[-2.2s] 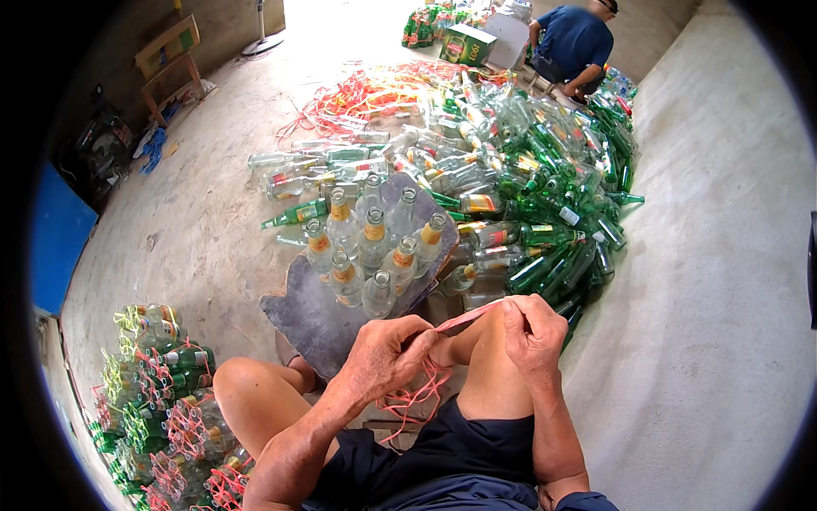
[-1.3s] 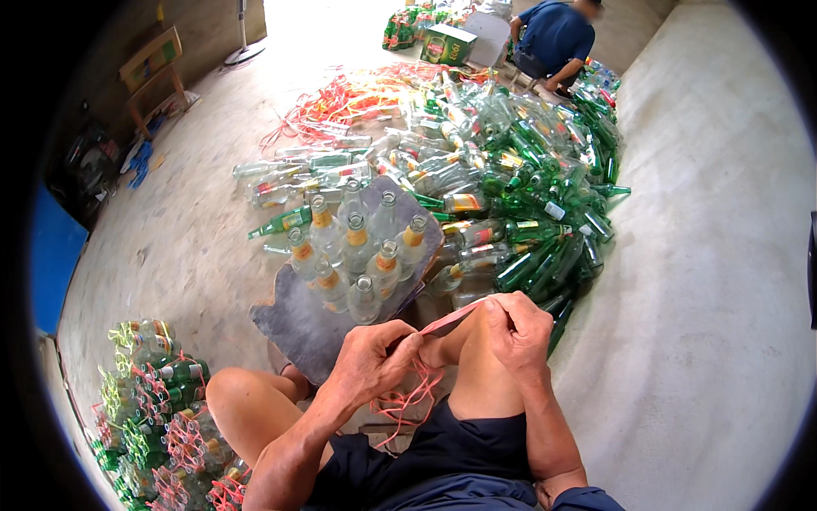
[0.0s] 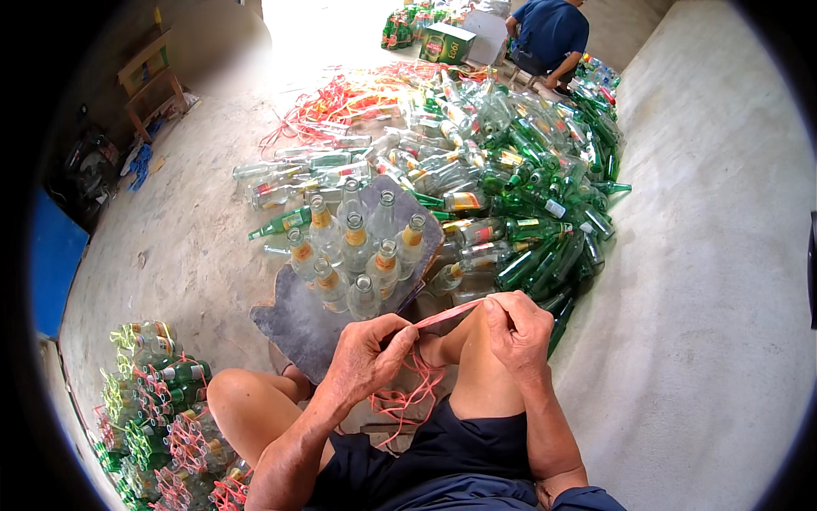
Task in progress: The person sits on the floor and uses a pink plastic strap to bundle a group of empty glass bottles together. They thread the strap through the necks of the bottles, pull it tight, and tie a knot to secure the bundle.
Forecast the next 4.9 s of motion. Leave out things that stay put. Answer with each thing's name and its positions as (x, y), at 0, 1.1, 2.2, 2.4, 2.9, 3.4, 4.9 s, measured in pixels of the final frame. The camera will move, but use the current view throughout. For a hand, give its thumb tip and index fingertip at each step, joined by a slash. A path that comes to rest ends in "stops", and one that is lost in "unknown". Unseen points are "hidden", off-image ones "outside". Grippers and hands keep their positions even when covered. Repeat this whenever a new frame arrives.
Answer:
left hand: (411, 331)/(411, 336) (413, 332)/(412, 335) (412, 332)/(411, 336) (413, 331)/(412, 335) (414, 331)/(412, 335) (414, 332)/(412, 336) (395, 318)/(396, 327)
right hand: (490, 302)/(493, 302) (490, 301)/(493, 301) (490, 302)/(493, 301) (491, 302)/(494, 301) (490, 303)/(494, 301) (489, 303)/(494, 302) (479, 319)/(480, 316)

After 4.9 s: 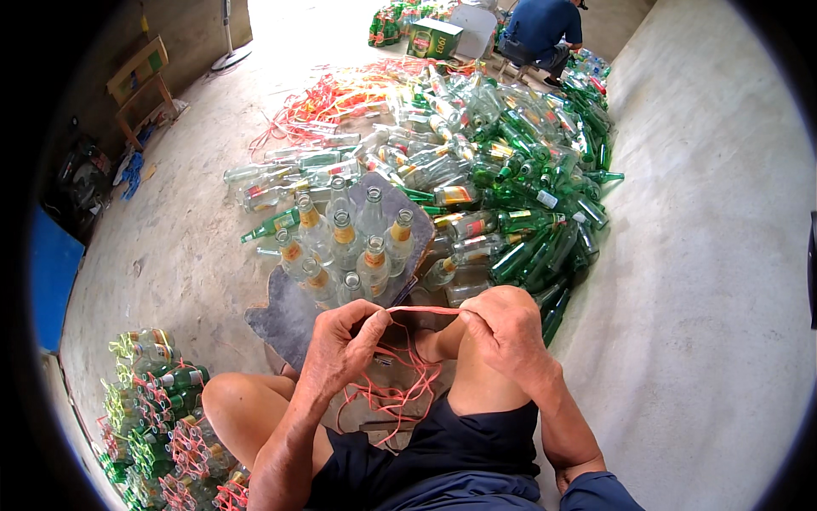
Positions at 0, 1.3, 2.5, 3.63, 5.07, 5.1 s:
pink plastic strap: (414, 365) (377, 396) (357, 385) (368, 377) stops
left hand: (385, 315)/(387, 323) (386, 323)/(387, 332) (254, 220)/(257, 239) (280, 214)/(280, 228) (290, 238)/(287, 244) (289, 238)/(286, 244)
right hand: (469, 312)/(471, 310) (429, 330)/(424, 321) (429, 173)/(433, 183) (409, 200)/(418, 204) (423, 246)/(430, 242) (423, 247)/(430, 243)

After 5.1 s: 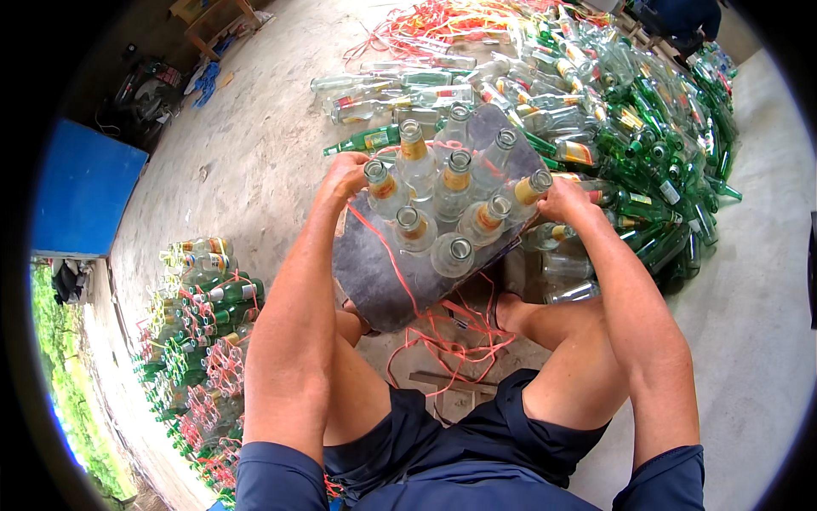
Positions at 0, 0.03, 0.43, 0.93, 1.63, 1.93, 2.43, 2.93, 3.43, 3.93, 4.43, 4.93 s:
left hand: (381, 164)/(376, 169) (381, 164)/(376, 169) (371, 174)/(368, 176) (371, 174)/(368, 173) (378, 172)/(375, 169) (380, 178)/(375, 179) (374, 200)/(376, 203) (377, 206)/(376, 217) (374, 227)/(382, 234) (380, 241)/(388, 246) (388, 239)/(395, 242) (398, 236)/(402, 241)
right hand: (534, 205)/(543, 202) (534, 205)/(543, 203) (538, 218)/(543, 214) (534, 221)/(540, 219) (532, 225)/(539, 226) (526, 229)/(529, 231) (521, 233)/(524, 236) (508, 233)/(508, 240) (499, 240)/(500, 241) (470, 273)/(496, 249) (456, 286)/(498, 244) (446, 282)/(495, 248)

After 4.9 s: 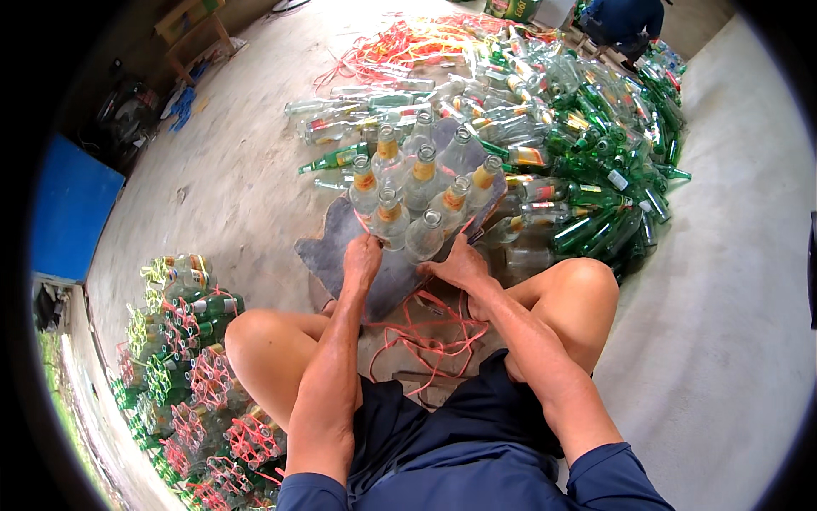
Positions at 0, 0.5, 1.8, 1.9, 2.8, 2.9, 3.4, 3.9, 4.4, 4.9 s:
left hand: (373, 235)/(377, 242) (374, 236)/(376, 242) (399, 246)/(384, 245) (399, 246)/(383, 244) (407, 242)/(391, 240) (408, 242)/(392, 238) (414, 239)/(396, 238) (415, 235)/(400, 233) (416, 233)/(401, 235) (403, 235)/(406, 246)
right hand: (420, 272)/(461, 240) (418, 268)/(453, 240) (411, 267)/(451, 240) (412, 266)/(450, 239) (421, 258)/(454, 234) (422, 257)/(454, 232) (429, 252)/(447, 229) (434, 245)/(457, 220) (434, 249)/(457, 227) (454, 240)/(453, 238)

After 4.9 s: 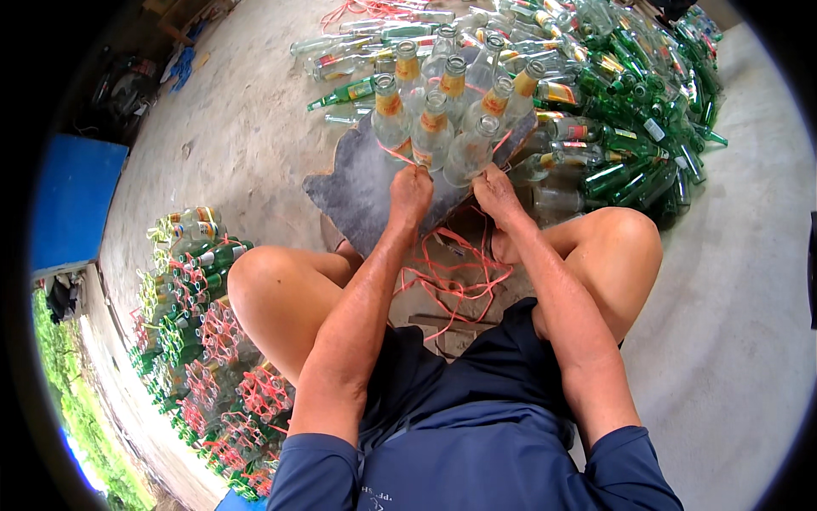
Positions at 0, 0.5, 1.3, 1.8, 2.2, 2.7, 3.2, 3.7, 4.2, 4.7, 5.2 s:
pink plastic strap: (451, 284) (449, 284) (447, 265) (456, 241) (458, 243) (453, 238) (455, 244) (461, 245) (452, 240) stops
left hand: (421, 169)/(424, 181) (415, 177)/(424, 190) (411, 196)/(424, 211) (435, 196)/(455, 207) (441, 191)/(460, 201) (444, 188)/(449, 203) (441, 186)/(439, 191) (445, 186)/(446, 190) (433, 177)/(438, 183) (434, 177)/(440, 184) (429, 185)/(436, 193)
right hand: (478, 175)/(476, 173) (487, 175)/(482, 177) (466, 189)/(456, 194) (454, 187)/(446, 193) (456, 188)/(448, 194) (454, 194)/(449, 211) (454, 194)/(452, 197) (459, 185)/(459, 194) (449, 186)/(446, 190) stops

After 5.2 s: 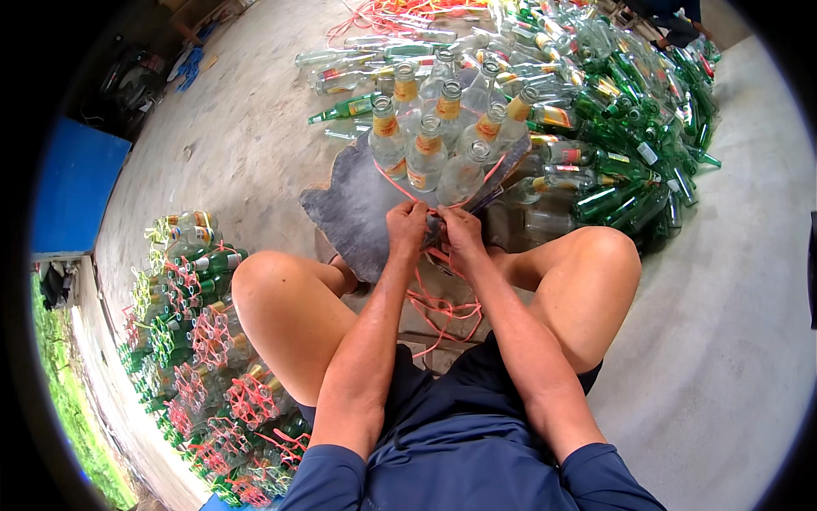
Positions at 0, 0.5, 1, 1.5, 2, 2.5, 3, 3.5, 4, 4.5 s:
pink plastic strap: (439, 259) (444, 259) (446, 261) (457, 259) (453, 253) (453, 246) (453, 242) (452, 255) (457, 261) (440, 261)
left hand: (423, 204)/(429, 212) (431, 205)/(437, 212) (440, 209)/(441, 222) (442, 211)/(441, 226) (443, 218)/(444, 231) (444, 216)/(446, 231) (444, 215)/(447, 228) (439, 220)/(442, 233) (441, 215)/(442, 227) (436, 212)/(438, 223)
right hand: (441, 206)/(438, 216) (448, 208)/(447, 219) (452, 215)/(447, 224) (538, 139)/(539, 140) (491, 105)/(488, 109) (485, 108)/(477, 106) (487, 103)/(478, 101) (490, 116)/(490, 120) (542, 175)/(537, 180) (454, 215)/(452, 221)

